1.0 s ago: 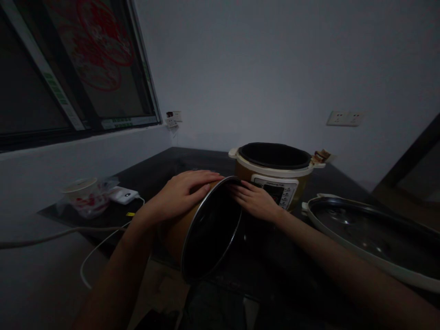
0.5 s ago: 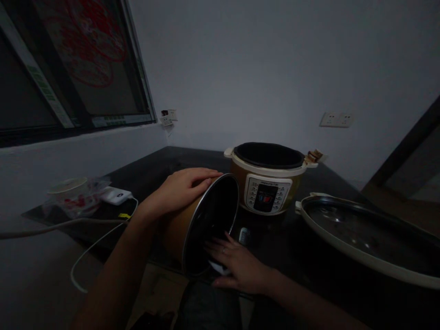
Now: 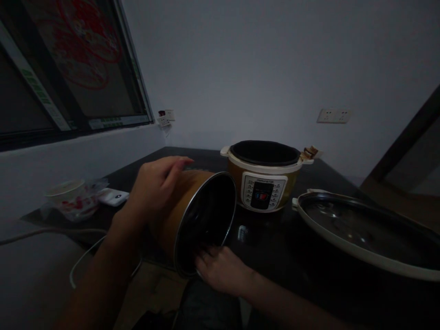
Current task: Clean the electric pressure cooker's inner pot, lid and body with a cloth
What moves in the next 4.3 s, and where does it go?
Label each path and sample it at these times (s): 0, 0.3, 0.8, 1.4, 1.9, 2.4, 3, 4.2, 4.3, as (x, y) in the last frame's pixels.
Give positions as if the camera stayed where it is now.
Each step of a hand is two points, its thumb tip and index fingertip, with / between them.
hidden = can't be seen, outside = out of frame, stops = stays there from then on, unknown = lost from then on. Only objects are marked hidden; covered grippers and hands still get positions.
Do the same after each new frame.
golden inner pot with black interior: (195, 221) (190, 227) (194, 223) (196, 230) (200, 236) (203, 231) (203, 234) (205, 229) (202, 228)
black and white cloth: (200, 259) (190, 278) (178, 273) (181, 273) hidden hidden hidden (195, 267) (194, 266)
left hand: (187, 166)/(195, 166) (160, 210)/(177, 193) (176, 201)/(192, 179) (188, 194)/(208, 181) (196, 198)/(217, 185) (199, 194)/(218, 183) (198, 196)/(217, 184) (190, 182)/(202, 160) (179, 189)/(194, 168)
right hand: (199, 269)/(192, 257) (189, 285)/(186, 275) (170, 289)/(172, 273) (176, 282)/(167, 255) (219, 211)/(211, 204) (193, 255)/(187, 236) (232, 219)/(222, 206) (194, 279)/(186, 257) (190, 280)/(184, 256)

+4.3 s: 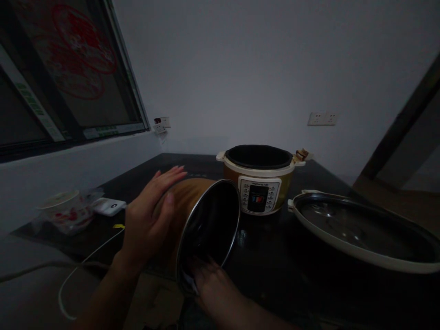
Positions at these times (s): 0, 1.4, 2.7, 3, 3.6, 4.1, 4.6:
black and white cloth: (191, 273) hidden (189, 264) (199, 255) (213, 239) (185, 260) hidden
left hand: (174, 196)/(189, 175) (198, 187)/(211, 182) (200, 186)/(213, 181) (204, 184)/(216, 182) (200, 183)/(213, 180) (197, 183)/(210, 178) (200, 185)/(213, 181)
right hand: (188, 288)/(181, 263) (174, 252)/(159, 257) (196, 277)/(182, 259) (229, 214)/(220, 209) (217, 255)/(205, 241) (189, 263)/(171, 253) (211, 202)/(203, 198)

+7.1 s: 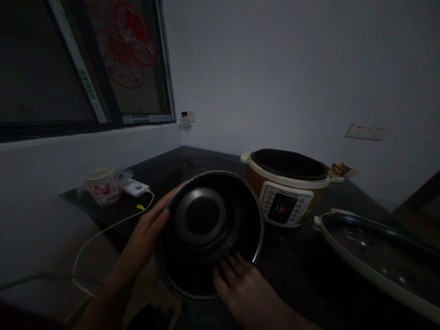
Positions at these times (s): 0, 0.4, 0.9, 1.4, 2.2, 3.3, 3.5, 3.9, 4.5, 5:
golden inner pot with black interior: (210, 235) (214, 233) (224, 243) (233, 246) (242, 251) (239, 248) (241, 247) stops
black and white cloth: (228, 264) (234, 270) (242, 216) (232, 218) (236, 252) (246, 207) (245, 232) (202, 232) (205, 231) (218, 214)
left hand: (172, 205)/(181, 188) (186, 223)/(178, 192) (187, 243)/(180, 206) (193, 249)/(188, 208) (202, 256)/(202, 212) (200, 250)/(198, 213) (201, 250)/(200, 212) (200, 250)/(197, 212) (204, 250)/(203, 213) (205, 251)/(203, 210)
right hand: (219, 288)/(213, 271) (231, 284)/(220, 268) (247, 224)/(232, 208) (233, 223)/(227, 210) (244, 256)/(231, 255) (251, 213)/(238, 202) (251, 239)/(241, 229) (202, 249)/(192, 227) (209, 247)/(194, 233) (226, 226)/(214, 210)

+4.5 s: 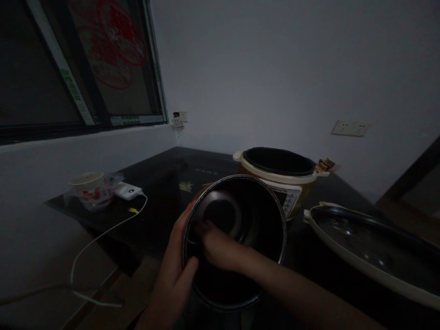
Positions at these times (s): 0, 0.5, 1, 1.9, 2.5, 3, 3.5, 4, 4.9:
black and white cloth: (199, 230) (211, 212) (221, 197) (217, 247) (237, 212) (207, 248) (221, 199) (220, 203) (219, 202)
left hand: (196, 248)/(194, 211) (197, 248)/(194, 208) (197, 247)/(191, 208) (196, 247)/(190, 209) (198, 249)/(192, 209) (192, 245)/(185, 212) (197, 247)/(191, 212) (196, 250)/(191, 213) (202, 255)/(199, 215)
right hand: (203, 245)/(188, 233) (220, 224)/(208, 209) (228, 206)/(216, 191) (226, 249)/(213, 244) (239, 217)/(230, 211) (217, 258)/(201, 250) (220, 205)/(213, 199) (225, 212)/(210, 201) (216, 206)/(209, 197)

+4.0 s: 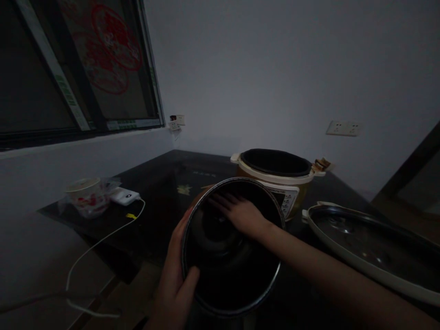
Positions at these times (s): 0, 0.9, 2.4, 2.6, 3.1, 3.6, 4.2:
golden inner pot with black interior: (232, 245) (237, 249) (234, 245) (235, 244) (230, 237) stops
black and white cloth: (219, 206) (218, 205) (236, 218) (218, 255) (231, 207) (224, 198) (207, 216)
left hand: (196, 255)/(190, 218) (202, 259)/(198, 219) (201, 257)/(194, 218) (201, 256)/(194, 217) (197, 251)/(190, 213) (194, 244)/(184, 210) (191, 248)/(182, 213)
right hand: (224, 215)/(209, 204) (215, 209)/(208, 200) (239, 219)/(233, 210) (226, 258)/(218, 246) (235, 214)/(228, 201) (229, 208)/(219, 196) (209, 227)/(200, 216)

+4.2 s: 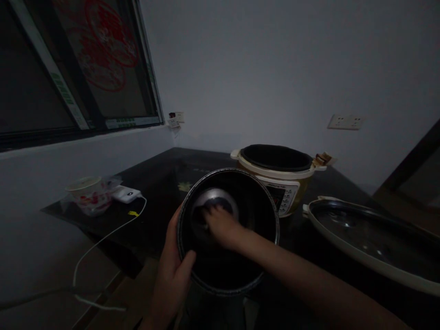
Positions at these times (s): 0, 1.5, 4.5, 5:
golden inner pot with black interior: (228, 232) (230, 237) hidden (241, 253)
black and white cloth: (208, 213) (315, 243) (323, 228) (300, 255)
right hand: (210, 223)/(201, 212) (316, 245)/(313, 233) (317, 234)/(329, 213) (293, 274)/(289, 242)

